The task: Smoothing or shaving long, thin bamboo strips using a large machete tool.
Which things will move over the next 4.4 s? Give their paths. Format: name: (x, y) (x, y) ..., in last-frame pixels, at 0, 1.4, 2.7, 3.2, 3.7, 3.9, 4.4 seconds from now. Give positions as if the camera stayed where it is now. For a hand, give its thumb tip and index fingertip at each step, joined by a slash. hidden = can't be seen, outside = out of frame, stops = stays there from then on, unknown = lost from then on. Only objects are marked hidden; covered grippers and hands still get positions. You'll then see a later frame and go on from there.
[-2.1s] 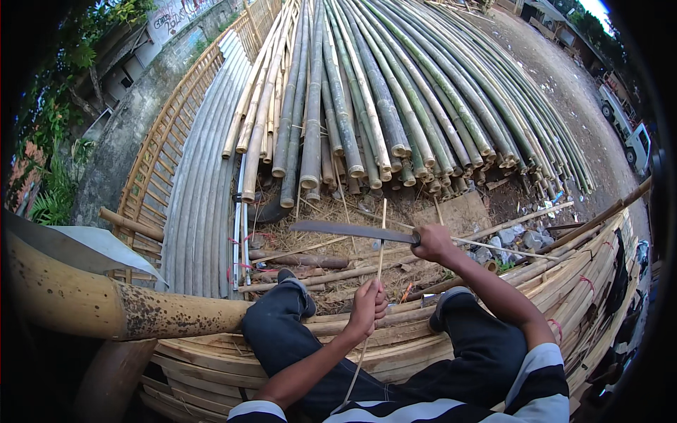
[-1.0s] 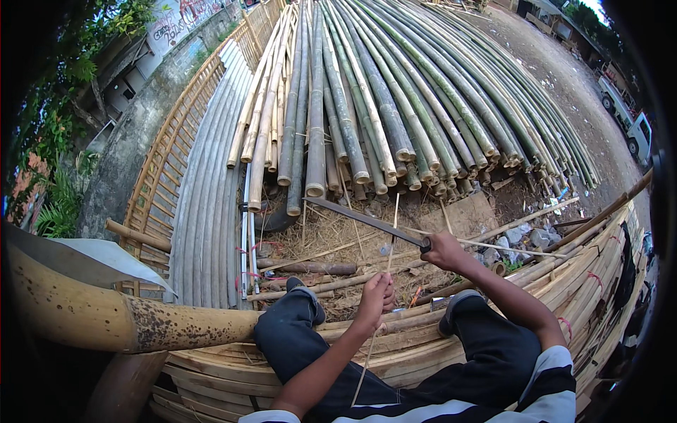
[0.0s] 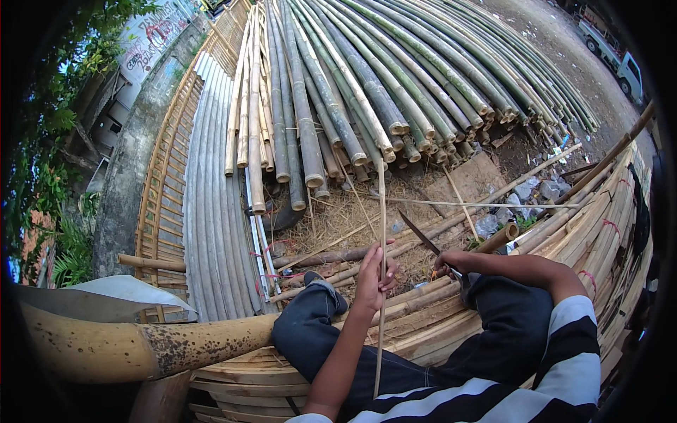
machete: (426, 241) (430, 239) (474, 178) (420, 183) (351, 302) (443, 169) (479, 156)
thin bamboo strip: (382, 277) (371, 294) (396, 331) (394, 333) (409, 323) (429, 343) (376, 332)
left hand: (377, 248)/(392, 246) (366, 242)/(372, 247) (394, 314)/(403, 316) (391, 309)/(395, 318) (409, 298)/(412, 314) (422, 328)/(422, 343) (376, 293)/(380, 305)
right hand: (434, 264)/(439, 265) (438, 260)/(446, 266) (471, 207)/(476, 210) (448, 245)/(454, 248) (427, 279)/(429, 268) (454, 200)/(458, 202) (481, 189)/(487, 190)

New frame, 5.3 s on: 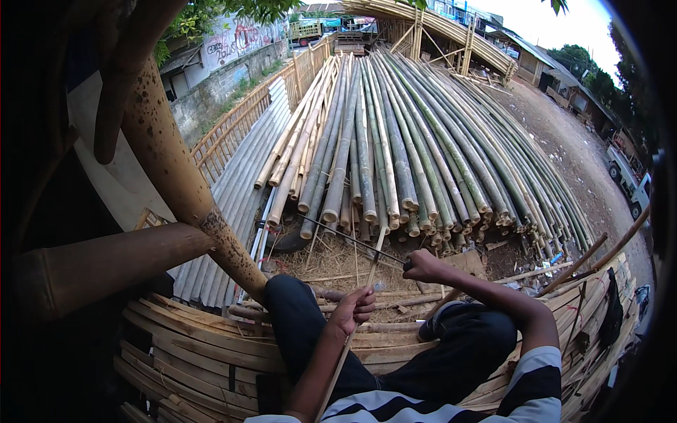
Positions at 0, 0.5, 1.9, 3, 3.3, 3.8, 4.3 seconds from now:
machete: (362, 244) (364, 262) (330, 249) (338, 250) (430, 206) (431, 205) (356, 256)
thin bamboo strip: (358, 317) (362, 335) (360, 279) (365, 287) (383, 293) (373, 291) (371, 292)
left hand: (367, 286)/(364, 295) (378, 297)/(375, 306) (368, 258)/(365, 267) (380, 266)/(374, 272) (392, 274)/(387, 284) (384, 260)/(386, 267) (381, 262)/(383, 269)
right hand: (406, 274)/(416, 269) (417, 288)/(425, 281) (389, 260)/(393, 253) (392, 265)/(396, 261) (437, 227)/(440, 230) (436, 251)/(442, 254) (406, 265)/(408, 260)

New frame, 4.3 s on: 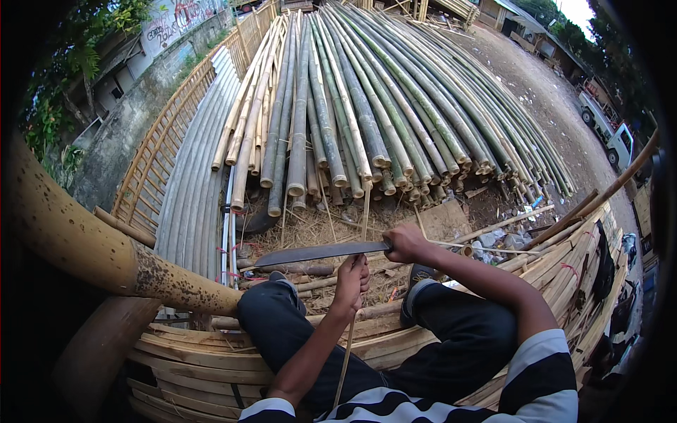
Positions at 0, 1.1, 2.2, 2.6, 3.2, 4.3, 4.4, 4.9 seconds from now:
machete: (330, 251) (448, 190) (310, 191) (320, 186) (389, 172) (308, 192) (307, 188) (348, 160)
thin bamboo strip: (355, 294) (325, 321) (340, 243) (335, 250) (348, 247) (333, 254) (332, 255) (333, 248)
left hand: (362, 257)/(365, 264) (321, 292)/(330, 296) (339, 205)/(341, 218) (335, 206)/(336, 219) (351, 214)/(353, 226) (331, 216)/(332, 228) (330, 215)/(330, 227) (331, 210)/(332, 223)
right hand: (390, 253)/(391, 246) (442, 213)/(448, 217) (354, 218)/(357, 215) (359, 213)/(362, 212) (379, 197)/(381, 202) (350, 212)/(352, 213) (349, 214)/(351, 214) (364, 201)/(370, 205)

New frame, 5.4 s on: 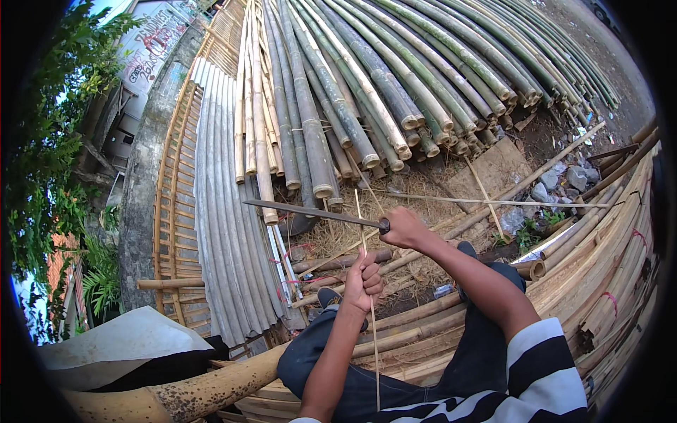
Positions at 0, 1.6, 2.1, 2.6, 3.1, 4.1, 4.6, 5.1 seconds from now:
machete: (323, 215) (327, 219) (328, 214) (337, 190) (323, 225) (322, 220) (347, 167) (321, 244)
thin bamboo strip: (371, 296) (377, 302) (372, 298) (384, 300) (372, 302) (372, 295) (383, 296) (379, 301)
left hand: (359, 249)/(361, 268) (366, 261)/(369, 282) (361, 251)/(366, 272) (380, 256)/(383, 278) (365, 253)/(371, 272) (358, 249)/(362, 269) (375, 261)/(376, 285) (370, 257)/(375, 278)
right hand: (385, 233)/(389, 230) (388, 234)/(391, 228) (388, 238)/(393, 229) (393, 220)/(402, 216) (382, 240)/(391, 234) (382, 240)/(389, 233) (389, 219)/(399, 216) (385, 247)/(389, 237)

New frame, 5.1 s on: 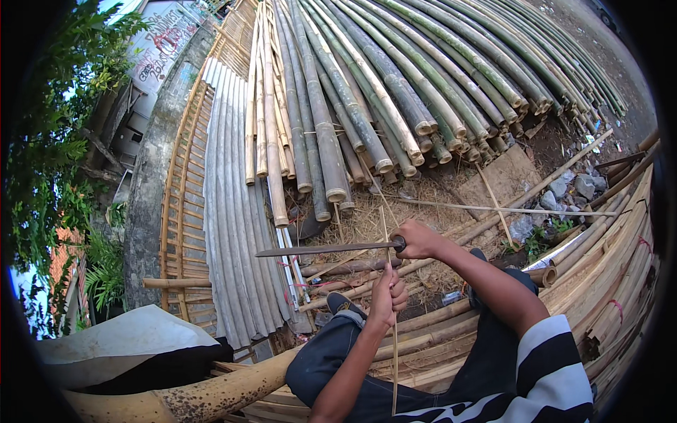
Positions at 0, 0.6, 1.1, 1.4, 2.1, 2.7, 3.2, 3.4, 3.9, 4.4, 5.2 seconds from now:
machete: (336, 249) (423, 157) (336, 234) (354, 205) (327, 264) (325, 243) (394, 164) (330, 218) (427, 162) (328, 240) (396, 164)
thin bamboo strip: (394, 307) (393, 309) (390, 305) (390, 312) (387, 309) (384, 305) (385, 298) (385, 297) (394, 300) (386, 303) (380, 293)
left hand: (386, 263)/(391, 283) (385, 261)/(391, 281) (380, 258)/(389, 267) (385, 271)/(392, 281) (378, 274)/(380, 277) (376, 269)/(377, 271) (374, 264)/(381, 255) (374, 264)/(386, 252) (391, 267)/(391, 271) (384, 268)/(382, 270) (368, 269)/(381, 256)
right hand: (400, 252)/(404, 243) (427, 204)/(435, 207) (396, 255)/(402, 247) (408, 234)/(414, 231) (393, 261)/(397, 253) (391, 261)/(397, 255) (410, 213)/(420, 219) (399, 237)/(404, 231) (430, 200)/(435, 206) (392, 262)/(396, 254) (410, 210)/(418, 214)

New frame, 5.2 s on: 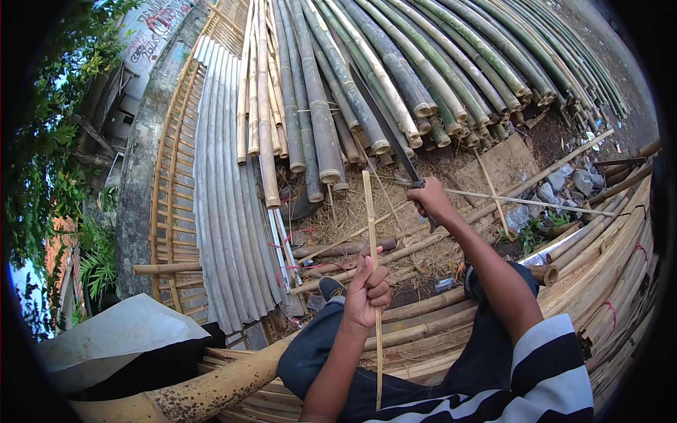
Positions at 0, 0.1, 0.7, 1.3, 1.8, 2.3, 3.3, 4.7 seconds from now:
machete: (396, 146) (386, 145) (318, 259) (396, 146) (323, 251) (381, 150) (417, 142) (331, 225)
thin bamboo strip: (377, 286) (378, 286) (378, 297) (366, 294) (370, 298) (378, 293) (391, 289) (379, 298)
left hand: (364, 260)/(378, 246) (365, 259)/(378, 247) (374, 259)/(373, 260) (361, 256)/(360, 257) (367, 258)/(366, 260) (369, 248)/(376, 244) (381, 263)/(393, 252) (374, 255)/(374, 256)
right hand: (410, 195)/(418, 201) (409, 196)/(418, 200) (390, 253)/(393, 246) (417, 197)/(428, 202) (391, 246)/(394, 240) (417, 200)/(426, 204) (406, 178)/(408, 186) (392, 249)/(397, 243)

